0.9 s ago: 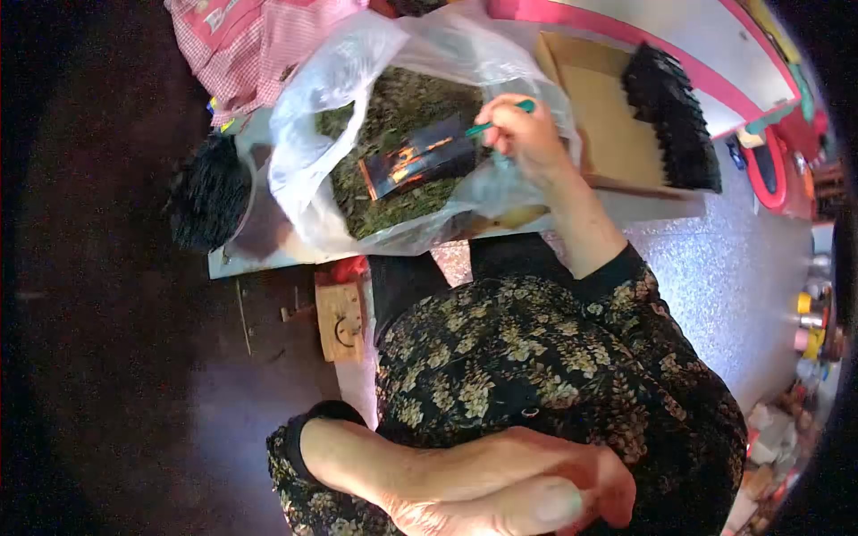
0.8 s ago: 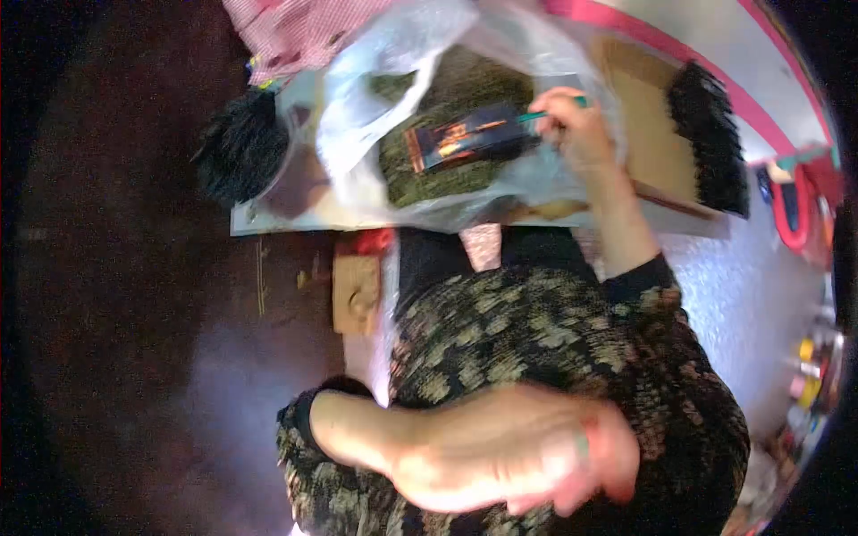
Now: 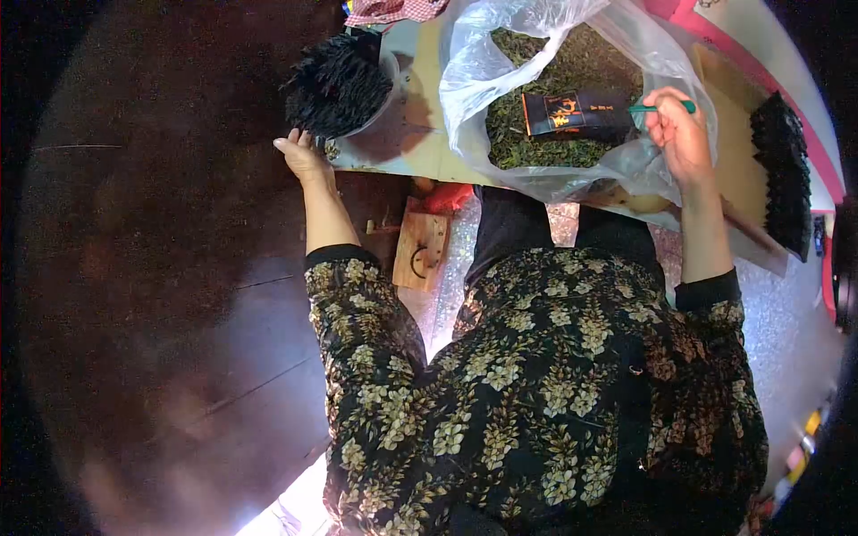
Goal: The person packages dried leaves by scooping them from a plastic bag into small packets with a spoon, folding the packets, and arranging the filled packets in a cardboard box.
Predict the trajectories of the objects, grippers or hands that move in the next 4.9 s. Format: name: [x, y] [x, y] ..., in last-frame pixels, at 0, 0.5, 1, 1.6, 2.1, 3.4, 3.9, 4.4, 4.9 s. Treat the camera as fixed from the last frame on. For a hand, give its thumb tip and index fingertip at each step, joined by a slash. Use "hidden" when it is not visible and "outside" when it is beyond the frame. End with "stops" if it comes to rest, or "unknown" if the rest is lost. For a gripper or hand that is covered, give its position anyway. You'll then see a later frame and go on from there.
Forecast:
green plastic spoon: [643, 109] [639, 106] [639, 104] [650, 90] [691, 79] [665, 77] [621, 88] [617, 97] [657, 81]
black packet with orange print: [576, 114] [576, 114] [582, 100] [577, 84] [549, 82] stops
left hand: [274, 140]/[294, 127] [275, 165]/[277, 153] [579, 130]/[571, 68] [589, 117]/[573, 57] [572, 114]/[543, 64] [556, 121]/[530, 67] [563, 125]/[536, 74] [555, 122]/[532, 75] [555, 120]/[531, 69]
right hand: [658, 99]/[647, 100] [653, 99]/[643, 98] [653, 94]/[643, 96] [653, 108]/[646, 103] [705, 102]/[695, 91] [682, 73]/[673, 72] [625, 99]/[617, 94] [620, 88]/[614, 91] [669, 77]/[660, 75]

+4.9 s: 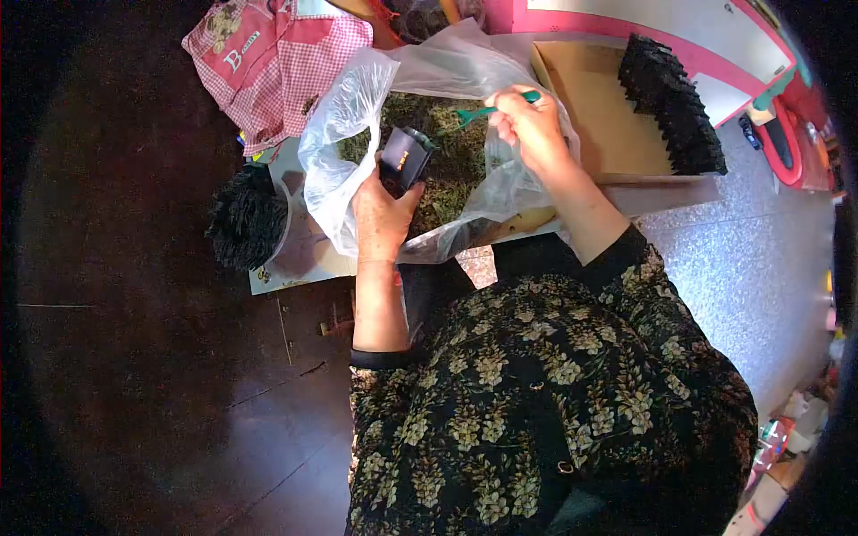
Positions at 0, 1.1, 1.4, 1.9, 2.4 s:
green plastic spoon: [488, 110] [449, 124] [472, 121] [484, 121] [449, 130]
right hand: [498, 99]/[489, 103] [456, 126]/[448, 122] [477, 117]/[472, 118] [493, 107]/[484, 112] [455, 123]/[446, 128]

